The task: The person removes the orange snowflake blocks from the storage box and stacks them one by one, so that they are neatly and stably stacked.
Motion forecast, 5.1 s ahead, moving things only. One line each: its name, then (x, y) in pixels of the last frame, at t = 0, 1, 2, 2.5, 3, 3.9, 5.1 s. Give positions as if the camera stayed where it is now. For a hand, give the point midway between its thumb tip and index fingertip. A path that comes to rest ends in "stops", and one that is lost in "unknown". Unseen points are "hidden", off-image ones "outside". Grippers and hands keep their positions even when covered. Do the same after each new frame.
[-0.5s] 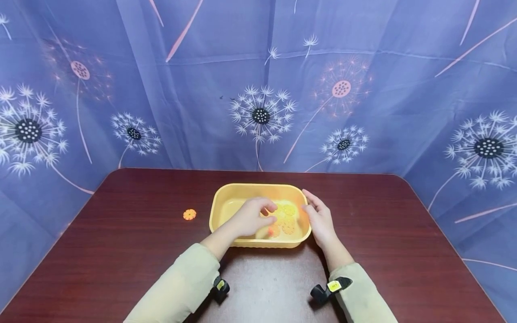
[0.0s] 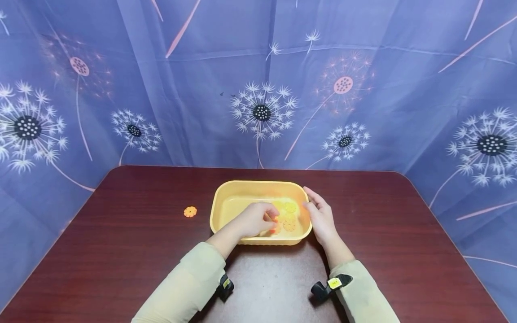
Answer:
orange snowflake block: (274, 230) (275, 228) (273, 228) (270, 223) (259, 211) (243, 204) (213, 195)
left hand: (280, 221) (277, 230) (275, 224) (276, 216) (266, 206) (245, 201) (213, 191)

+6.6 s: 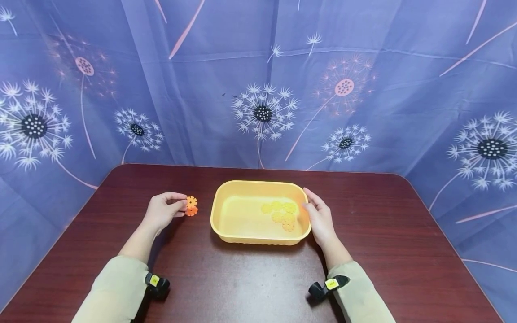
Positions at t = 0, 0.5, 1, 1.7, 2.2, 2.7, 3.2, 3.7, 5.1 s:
left hand: (189, 200) (187, 202) (188, 204) (190, 206) (189, 205) (186, 194) (196, 187) (208, 187) (250, 198)

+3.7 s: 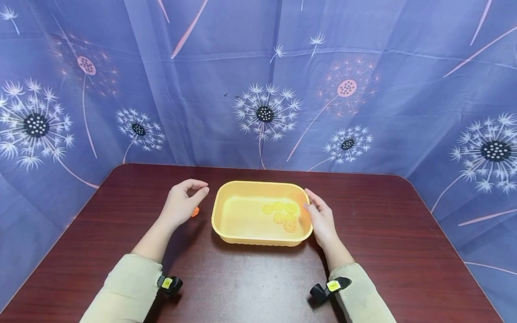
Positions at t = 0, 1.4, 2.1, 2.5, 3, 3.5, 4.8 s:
left hand: (210, 188) (251, 198) (263, 200) (269, 200) (270, 207) (270, 207) (270, 213)

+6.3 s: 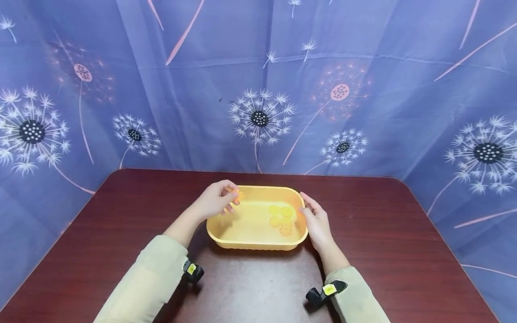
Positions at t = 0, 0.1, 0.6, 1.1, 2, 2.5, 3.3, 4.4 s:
orange snowflake block: (238, 196) (235, 196) (224, 198) (211, 196) (192, 199) (189, 204) (184, 211) (188, 213)
left hand: (242, 195) (239, 195) (230, 198) (217, 197) (197, 197) (191, 202) (185, 207) (188, 208)

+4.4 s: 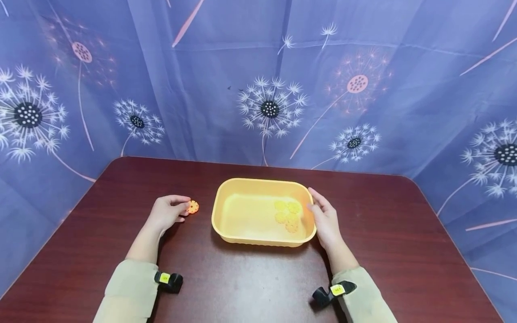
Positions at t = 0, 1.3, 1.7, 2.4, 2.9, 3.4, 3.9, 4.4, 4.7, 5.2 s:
left hand: (192, 201) (191, 201) (192, 198) (197, 186) (220, 189) (242, 194) (256, 200) (268, 202) (273, 203) (285, 207)

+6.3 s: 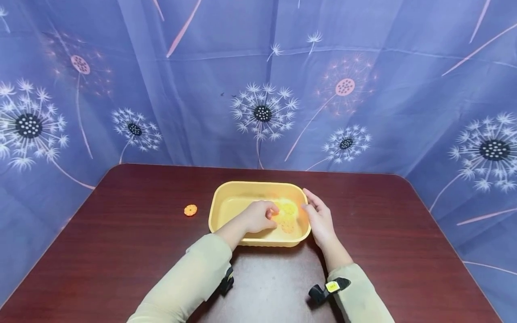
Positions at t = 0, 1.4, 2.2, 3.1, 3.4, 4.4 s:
orange snowflake block: (277, 219) (276, 221) (270, 220) (251, 213) (248, 210) (241, 196)
left hand: (280, 220) (281, 223) (275, 216) (257, 206) (254, 205) (245, 195)

